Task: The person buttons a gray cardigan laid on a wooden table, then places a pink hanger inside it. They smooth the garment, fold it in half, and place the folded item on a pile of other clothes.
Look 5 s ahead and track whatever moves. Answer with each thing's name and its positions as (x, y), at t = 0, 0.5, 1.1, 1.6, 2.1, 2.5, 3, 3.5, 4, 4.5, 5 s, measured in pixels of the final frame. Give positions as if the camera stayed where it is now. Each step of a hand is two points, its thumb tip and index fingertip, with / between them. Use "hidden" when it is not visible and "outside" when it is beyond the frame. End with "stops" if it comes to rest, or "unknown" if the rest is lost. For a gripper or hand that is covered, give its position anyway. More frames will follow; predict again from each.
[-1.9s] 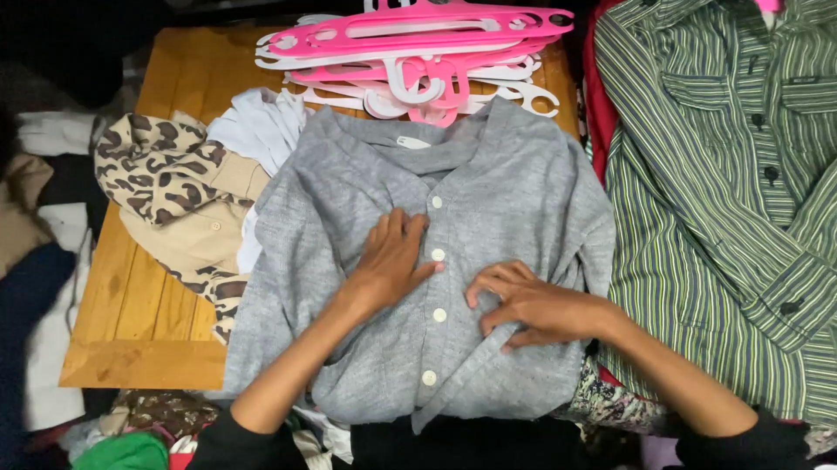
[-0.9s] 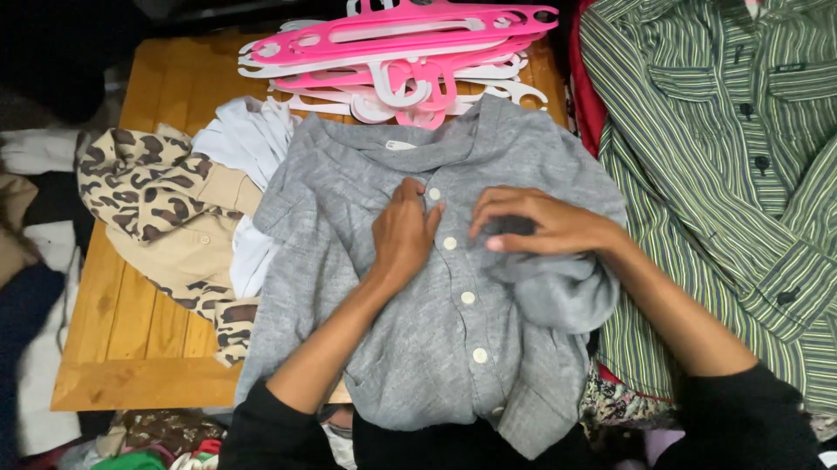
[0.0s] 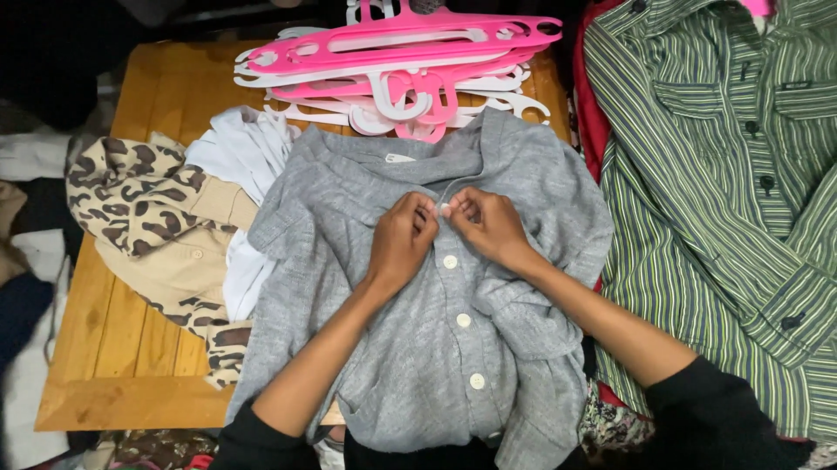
gray button-up cardigan: (429, 281) (430, 282) (434, 279) (433, 275) (433, 275) (431, 275) (430, 278) (429, 280) (423, 278) (427, 274) (426, 233)
left hand: (432, 218)/(432, 214) (449, 218)/(448, 217) (473, 251)/(455, 241) (462, 246)/(452, 245) (452, 236)/(443, 237) (447, 231)/(437, 236) (454, 239)/(444, 240) (437, 220)/(437, 225) (419, 209)/(418, 213) (346, 228)/(305, 196) (244, 127)/(228, 80)
right hand: (451, 213)/(451, 210) (458, 204)/(448, 203) (500, 165)/(499, 168) (483, 179)/(472, 174) (463, 241)/(463, 238) (457, 232)/(459, 228) (457, 235)/(452, 230) (460, 233)/(453, 233) (505, 245)/(515, 169) (513, 223)/(535, 170) (553, 151)/(572, 109)

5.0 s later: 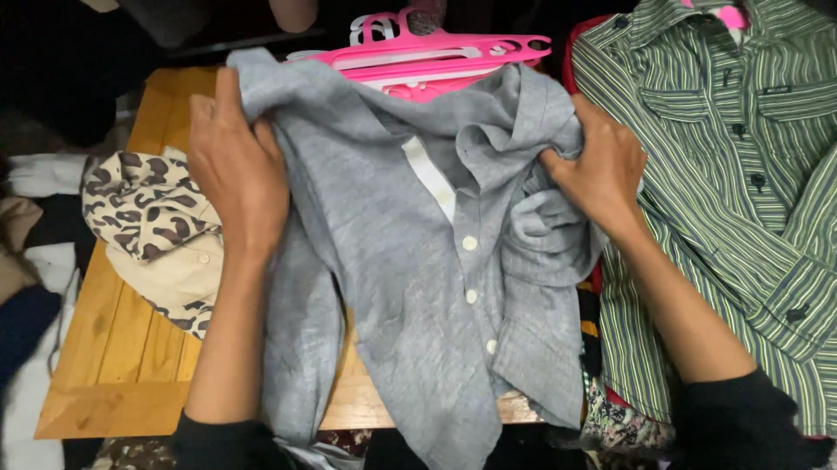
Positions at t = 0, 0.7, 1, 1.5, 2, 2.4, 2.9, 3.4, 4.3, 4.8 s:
gray button-up cardigan: (425, 228) (424, 206) stops
left hand: (252, 125)/(237, 80) (453, 227)/(440, 217) (450, 236)/(437, 211) (446, 235)/(447, 235) (453, 236)/(452, 235) (452, 233)/(455, 230) (457, 239)/(457, 234) (405, 197)/(406, 192) (455, 255)/(452, 233) (456, 254)/(453, 229)
right hand: (547, 149)/(563, 109) (460, 227)/(458, 217) (459, 237)/(463, 231) (469, 234)/(466, 225) (468, 235)/(470, 226) (466, 238)/(464, 226) (466, 238)/(462, 228) (455, 258)/(459, 221) (468, 249)/(467, 241) (464, 255)/(472, 252)

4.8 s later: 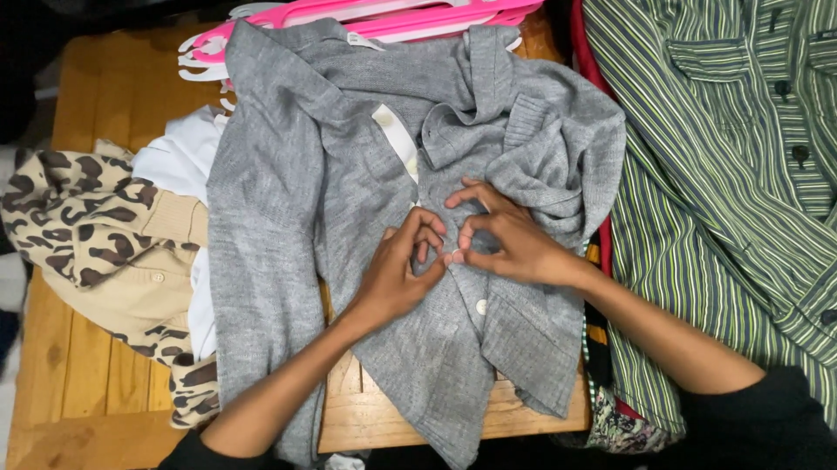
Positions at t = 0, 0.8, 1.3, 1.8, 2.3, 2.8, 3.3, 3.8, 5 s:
left hand: (448, 262)/(444, 235) (450, 254)/(435, 230) (450, 252)/(433, 229) (456, 254)/(437, 235) (450, 251)/(430, 235) (452, 248)/(430, 236) (451, 248)/(431, 237) (477, 283)/(478, 270) (443, 248)/(435, 253)
right hand: (457, 264)/(466, 258) (457, 247)/(453, 245) (458, 251)/(455, 245) (458, 257)/(456, 253) (448, 275)/(452, 255) (464, 269)/(466, 258) (461, 262)/(461, 253) (477, 195)/(486, 183) (458, 252)/(462, 243)

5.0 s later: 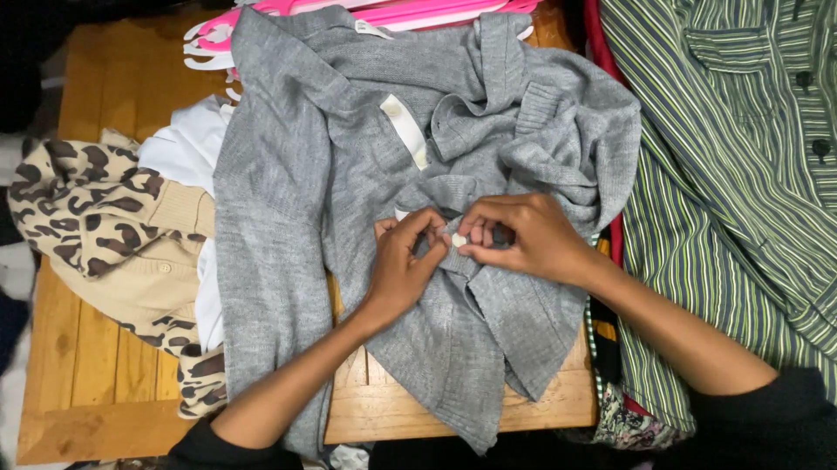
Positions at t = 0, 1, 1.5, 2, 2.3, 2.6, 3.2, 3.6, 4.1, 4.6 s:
gray button-up cardigan: (424, 200) (422, 199) (423, 200) (422, 200) (421, 201) (423, 201) (425, 202) (424, 204) (430, 211) (420, 226)
left hand: (451, 242)/(443, 246) (451, 236)/(447, 239) (450, 234)/(447, 238) (449, 231)/(448, 234) (457, 242)/(454, 243) (434, 233)/(444, 220) (429, 249)/(447, 228) (386, 208)/(407, 213) (325, 192)/(349, 216) (329, 221)/(283, 214)
right hand: (466, 246)/(471, 237) (465, 241)/(464, 243) (457, 252)/(455, 228) (453, 243)/(454, 237) (454, 249)/(448, 236) (478, 213)/(477, 208) (567, 169)/(515, 184) (509, 183)/(516, 173) (721, 85)/(707, 74) (550, 175)/(579, 167)

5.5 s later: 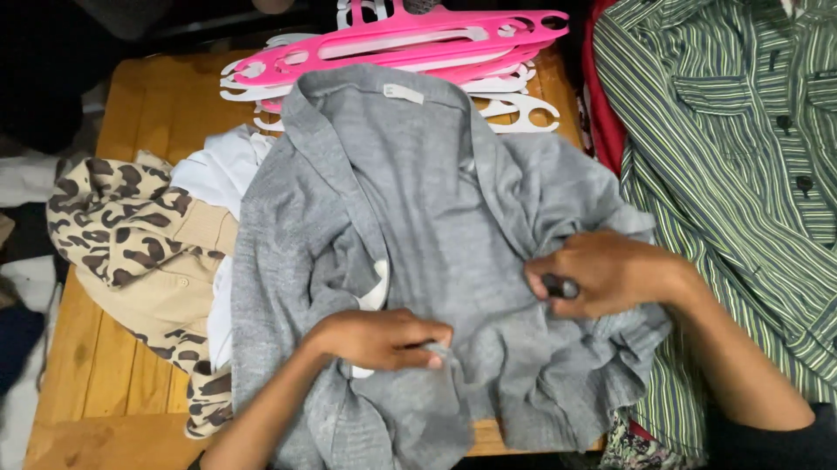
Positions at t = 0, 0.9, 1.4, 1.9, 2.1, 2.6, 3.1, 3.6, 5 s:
pink plastic hanger: (402, 33) (402, 33) (402, 33) (402, 33) (402, 33) (379, 25) (382, 32) (368, 75) (406, 146)
left hand: (436, 359)/(455, 354) (274, 183)/(270, 179) (193, 198)/(144, 180) (369, 231)/(341, 241) (297, 230)/(260, 289) (328, 182)/(294, 146) (305, 195)/(316, 170) (304, 193)/(310, 180) (304, 185)/(295, 163)
right hand: (557, 319)/(554, 306) (544, 176)/(537, 160) (589, 115)/(594, 98) (496, 185)/(521, 185) (567, 147)/(588, 158) (479, 66)/(468, 51) (461, 52)/(459, 46) (455, 132)/(446, 113) (441, 198)/(439, 189)

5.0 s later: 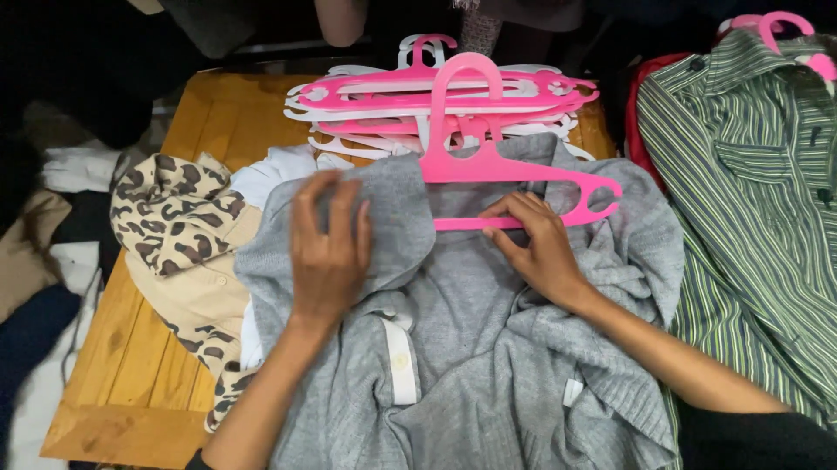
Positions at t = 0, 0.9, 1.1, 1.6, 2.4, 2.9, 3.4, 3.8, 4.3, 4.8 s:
pink plastic hanger: (471, 176) (425, 139) (426, 139) (441, 183) (439, 154) (442, 169) (444, 165) (454, 196) (457, 196) (442, 170)
left hand: (362, 201)/(357, 181) (321, 186)/(310, 193) (324, 185)/(314, 195) (336, 199)/(319, 206) (335, 192)/(312, 191) (341, 196)/(318, 196) (336, 196)/(312, 193) (348, 211)/(328, 209) (352, 213)/(333, 213) (333, 201)/(309, 202)
right hand: (483, 229)/(482, 220) (583, 174)/(603, 171) (532, 242)/(536, 223) (658, 183)/(631, 169) (570, 223)/(579, 164) (525, 272)/(537, 276) (633, 140)/(626, 111) (644, 133)/(628, 165) (570, 181)/(560, 185) (572, 178)/(587, 140)

